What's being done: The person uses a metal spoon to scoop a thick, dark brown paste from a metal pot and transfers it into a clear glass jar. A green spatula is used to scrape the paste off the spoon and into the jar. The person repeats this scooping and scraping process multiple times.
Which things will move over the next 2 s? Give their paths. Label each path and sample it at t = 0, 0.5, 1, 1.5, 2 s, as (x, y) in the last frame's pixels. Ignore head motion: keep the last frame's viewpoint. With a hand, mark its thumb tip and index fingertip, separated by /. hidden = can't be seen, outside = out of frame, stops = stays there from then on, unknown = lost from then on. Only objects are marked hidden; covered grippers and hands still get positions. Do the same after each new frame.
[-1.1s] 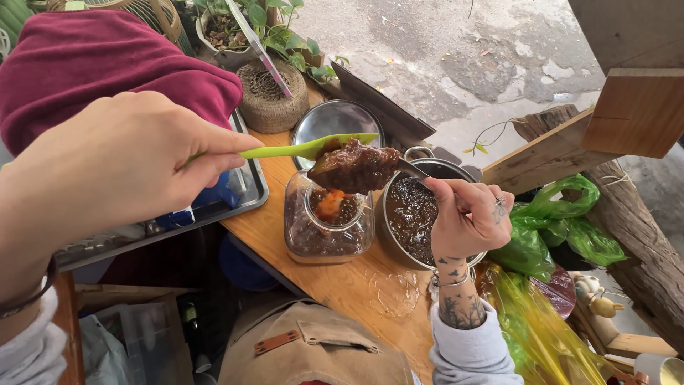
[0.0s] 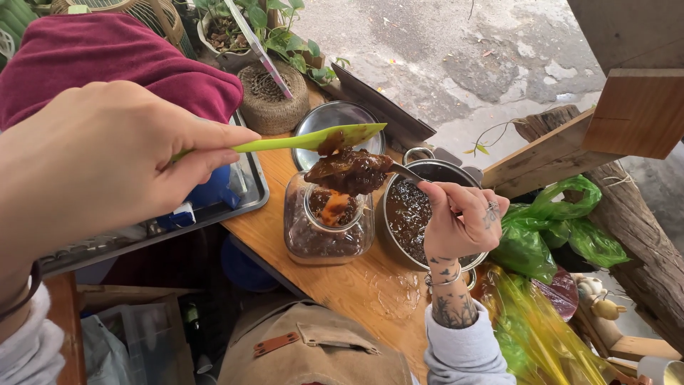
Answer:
green silicone spatula: (274, 143) (270, 145) (275, 169) (280, 219) (278, 201)
left hand: (225, 154)/(249, 146) (204, 163)/(242, 137) (173, 172)/(239, 157) (173, 196)/(257, 208) (192, 190)/(260, 189)

